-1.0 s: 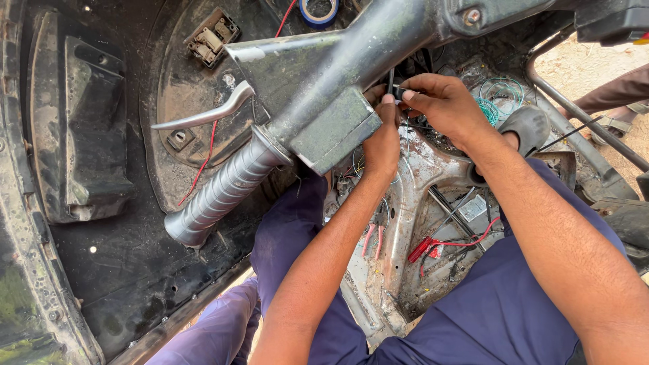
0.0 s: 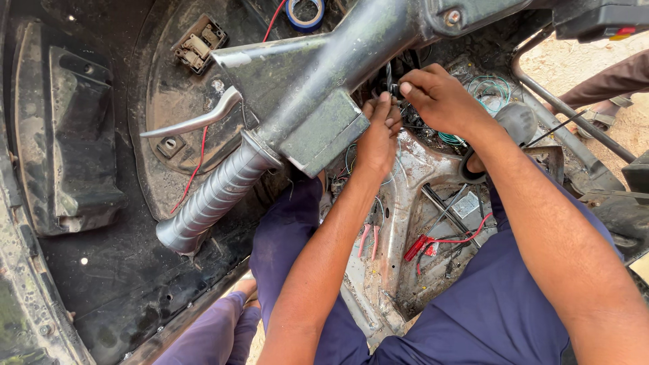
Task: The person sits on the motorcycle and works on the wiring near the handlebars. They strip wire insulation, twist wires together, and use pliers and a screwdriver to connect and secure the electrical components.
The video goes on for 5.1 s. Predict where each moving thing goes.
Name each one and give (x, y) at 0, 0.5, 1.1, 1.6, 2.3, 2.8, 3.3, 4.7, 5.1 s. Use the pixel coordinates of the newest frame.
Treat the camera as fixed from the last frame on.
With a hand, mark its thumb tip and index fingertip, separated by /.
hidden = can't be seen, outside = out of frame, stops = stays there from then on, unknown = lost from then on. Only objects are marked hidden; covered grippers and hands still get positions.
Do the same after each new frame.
black electrical tape strip: (396, 91) (370, 90) (399, 96) (369, 100) (373, 100) (395, 101) (397, 101) (377, 103) (395, 104)
black wire bundle: (389, 82) (389, 84) (390, 87) (387, 91) (388, 91) (389, 91) (389, 94) hidden (391, 96)
left hand: (383, 93)/(389, 103) (388, 97)/(397, 96) (387, 101)/(391, 115) (379, 98)/(393, 121) (392, 105)/(396, 117) (384, 107)/(386, 125) (383, 100)/(385, 131) (400, 113)/(402, 113) (386, 107)/(384, 135)
right hand: (402, 87)/(400, 82) (384, 83)/(378, 76) (408, 98)/(406, 93) (407, 71)/(396, 54) (392, 94)/(385, 85) (399, 99)/(405, 105) (400, 83)/(396, 74) (396, 96)/(391, 91) (402, 99)/(403, 103)

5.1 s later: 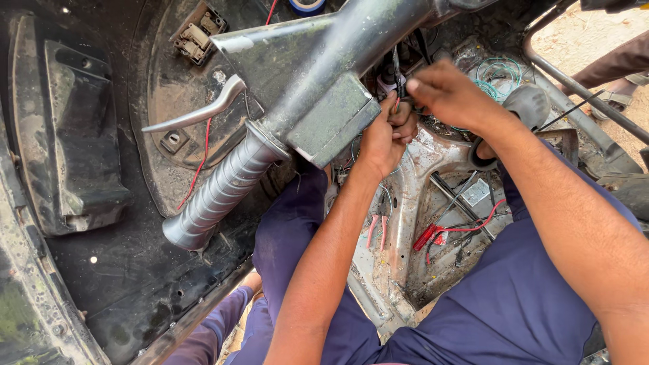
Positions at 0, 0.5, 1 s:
black electrical tape strip: (403, 89) (380, 91) (402, 94)
left hand: (393, 93)/(391, 122) (402, 103)/(403, 123) (394, 89)/(395, 91)
right hand: (410, 83)/(410, 88) (402, 83)/(394, 74) (407, 98)/(412, 102)

